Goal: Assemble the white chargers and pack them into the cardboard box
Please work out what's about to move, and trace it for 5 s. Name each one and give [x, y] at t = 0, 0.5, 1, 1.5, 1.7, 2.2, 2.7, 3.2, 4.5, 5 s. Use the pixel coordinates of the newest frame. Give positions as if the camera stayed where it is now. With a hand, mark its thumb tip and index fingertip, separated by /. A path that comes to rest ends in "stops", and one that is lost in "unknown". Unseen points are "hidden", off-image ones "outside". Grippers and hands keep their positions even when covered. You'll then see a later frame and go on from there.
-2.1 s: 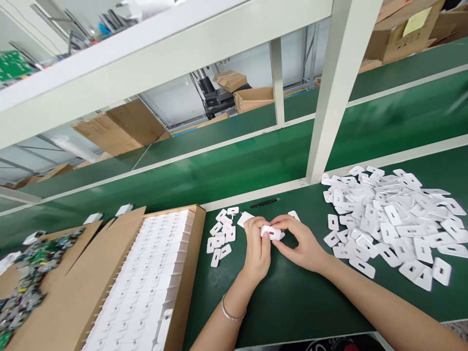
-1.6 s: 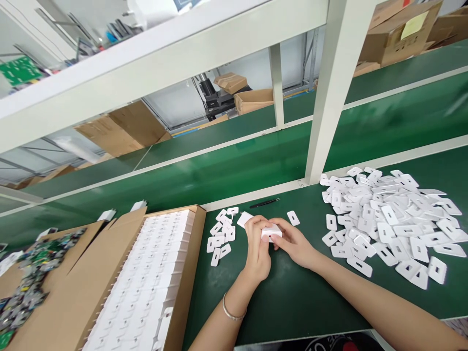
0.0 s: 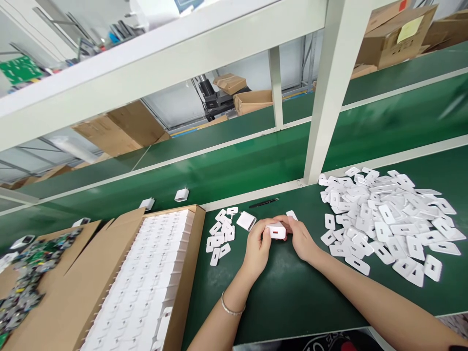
white charger body: [276, 230] [269, 228] [246, 214] [169, 274] [175, 283] hidden hidden hidden hidden hidden
white charger body: [246, 220] [246, 220] [246, 220] [246, 220] [246, 220] [243, 218] [254, 225] [263, 231] [292, 202] [286, 211]
white charger body: [147, 204] [147, 204] [147, 204] [147, 204] [147, 204] [147, 204] [147, 204] [147, 204] [293, 175] [289, 195]
white slotted cover plate: hidden hidden hidden hidden hidden [291, 210] [288, 211] [269, 230] [293, 203] [285, 210]
left hand: [269, 226]/[279, 225] [255, 219]/[267, 217] [245, 217]/[235, 215] [171, 278]/[167, 272] [174, 283]/[172, 282] [249, 226]/[249, 212] [244, 220]/[259, 216] [255, 223]/[269, 222] [290, 177]/[291, 169] [269, 206]/[278, 198]
right hand: [286, 215]/[270, 225] [271, 231]/[266, 222] [279, 217]/[280, 203] [279, 222]/[276, 219] [282, 219]/[280, 214] [290, 212]/[291, 206] [294, 208]/[292, 212] [273, 226]/[266, 226] [302, 198]/[295, 201] [290, 207]/[288, 205]

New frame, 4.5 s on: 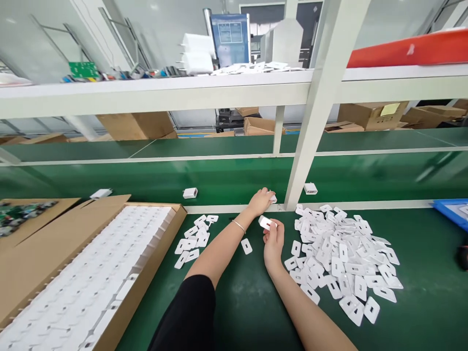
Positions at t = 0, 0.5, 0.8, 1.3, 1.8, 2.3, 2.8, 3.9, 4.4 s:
white charger body: [265, 222] [257, 229] [245, 239] [244, 238] [243, 239] [245, 238] [243, 237] [203, 217] [136, 249]
white charger body: [273, 199] [264, 216] stops
white slotted cover plate: [266, 224] [257, 229] [245, 244] [244, 245] [242, 245] [245, 241] [243, 242] hidden hidden
left hand: [271, 200]/[274, 194] [244, 221]/[254, 216] [241, 237]/[249, 234] [238, 240]/[250, 236] [238, 237]/[247, 238] [238, 233]/[249, 234] [231, 233]/[246, 230] [204, 218]/[195, 206] [139, 251]/[134, 241]
right hand: [273, 221]/[269, 223] [262, 226]/[262, 225] [250, 235]/[248, 234] [249, 239]/[248, 235] [246, 239]/[244, 237] [245, 243]/[245, 234] [243, 242]/[244, 233] [240, 242]/[244, 237] [248, 239]/[244, 237]

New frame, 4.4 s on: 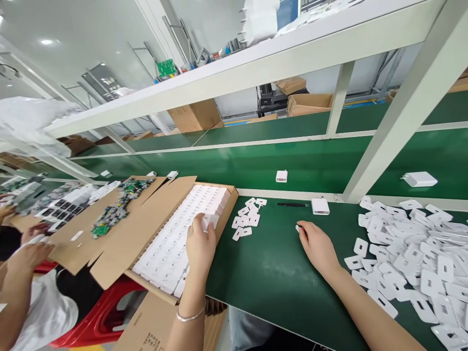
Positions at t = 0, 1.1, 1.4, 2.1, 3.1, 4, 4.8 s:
white charger body: [320, 206] [321, 207] [317, 204] [295, 222] [294, 223] [298, 227] [309, 219]
white charger body: [173, 175] [173, 175] [173, 175] [173, 175] [173, 175] [173, 175] [286, 179]
white slotted cover plate: [298, 228] [305, 235] [304, 227] [315, 221] [296, 225] [298, 228] [308, 220]
left hand: [210, 223]/[205, 215] [315, 216]/[322, 201] [314, 206]/[318, 199] [285, 215]/[296, 215] [289, 218]/[297, 220] [294, 224]/[302, 221] [290, 182]/[288, 173]
right hand: [300, 228]/[295, 225] [305, 236]/[308, 236] [310, 230]/[305, 232] [323, 228]/[319, 219] [302, 232]/[295, 229] [305, 222]/[297, 220] [320, 216]/[307, 218]

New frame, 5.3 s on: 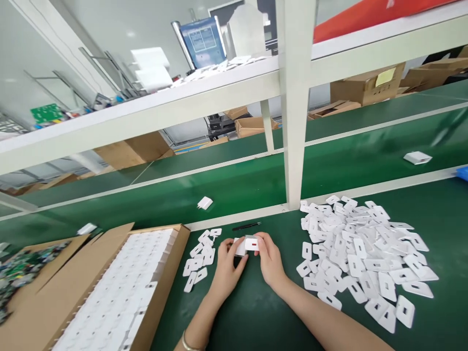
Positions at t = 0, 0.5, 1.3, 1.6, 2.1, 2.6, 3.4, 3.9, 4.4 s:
white charger body: [252, 244] [245, 253] [220, 242] [155, 243] hidden hidden hidden hidden hidden
white slotted cover plate: [252, 245] [244, 258] hidden hidden hidden hidden hidden hidden hidden
white slotted cover plate: hidden hidden hidden hidden hidden [270, 240] [272, 241] [243, 254] [242, 255]
left hand: [241, 252]/[241, 237] [239, 257]/[249, 249] [218, 246]/[214, 230] [157, 257]/[146, 242] [165, 256]/[165, 252] [235, 258]/[240, 239] [220, 243]/[233, 239] [235, 250]/[245, 246] [235, 257]/[241, 246]
right hand: [260, 236]/[254, 239] [246, 253]/[244, 244] [242, 260]/[246, 233] [267, 240]/[274, 225] [265, 242]/[267, 231] [270, 241]/[266, 235] [271, 241]/[273, 241] [243, 257]/[237, 250] [248, 247]/[245, 241]

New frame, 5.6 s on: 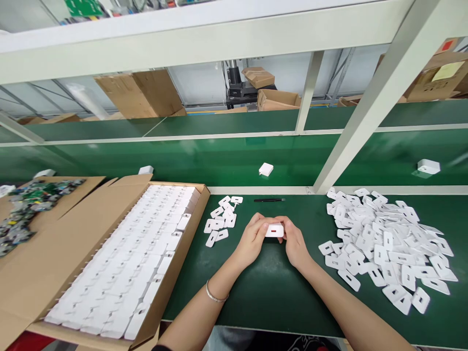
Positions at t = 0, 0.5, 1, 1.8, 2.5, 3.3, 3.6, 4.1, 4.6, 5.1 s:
white charger body: [274, 230] [272, 229] [271, 232] [209, 198] [195, 197] hidden hidden hidden hidden hidden
white charger body: [146, 171] [146, 171] [146, 171] [146, 171] [146, 171] [260, 168] [288, 167] hidden [285, 218] [272, 219]
left hand: [268, 222]/[281, 220] [266, 221]/[278, 220] [267, 224]/[279, 223] [214, 205]/[204, 203] [194, 206]/[192, 200] [256, 172]/[247, 165] [270, 175]/[264, 162] [279, 224]/[276, 207] [257, 218]/[249, 208] [262, 218]/[254, 208]
right hand: [285, 220]/[272, 225] [284, 223]/[269, 222] [276, 226]/[269, 224] [294, 218]/[302, 212] [305, 221]/[311, 225] [290, 225]/[295, 220] [295, 224]/[294, 221] [291, 223]/[291, 221] [279, 220]/[282, 200] [281, 215]/[277, 202]

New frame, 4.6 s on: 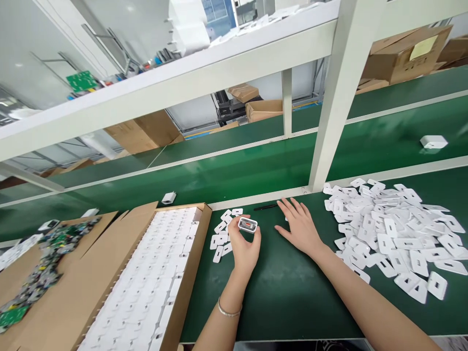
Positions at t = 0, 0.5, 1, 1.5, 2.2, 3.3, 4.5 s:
white slotted cover plate: hidden hidden hidden [284, 215] [284, 215] [284, 215] [265, 231]
black pen-like tool: [265, 207] [265, 207] [273, 201] [295, 219] [291, 231] [281, 221] hidden
left hand: [255, 226]/[246, 217] [261, 225]/[251, 217] [259, 229]/[248, 223] [259, 229]/[251, 223] [265, 231]/[258, 223] [267, 230]/[254, 221] [261, 229]/[267, 227]
right hand: [279, 224]/[278, 204] [280, 218]/[275, 206] [272, 213]/[272, 210] [284, 217]/[277, 223] [277, 231]/[271, 234] [280, 222]/[286, 232] [268, 227]/[270, 225]

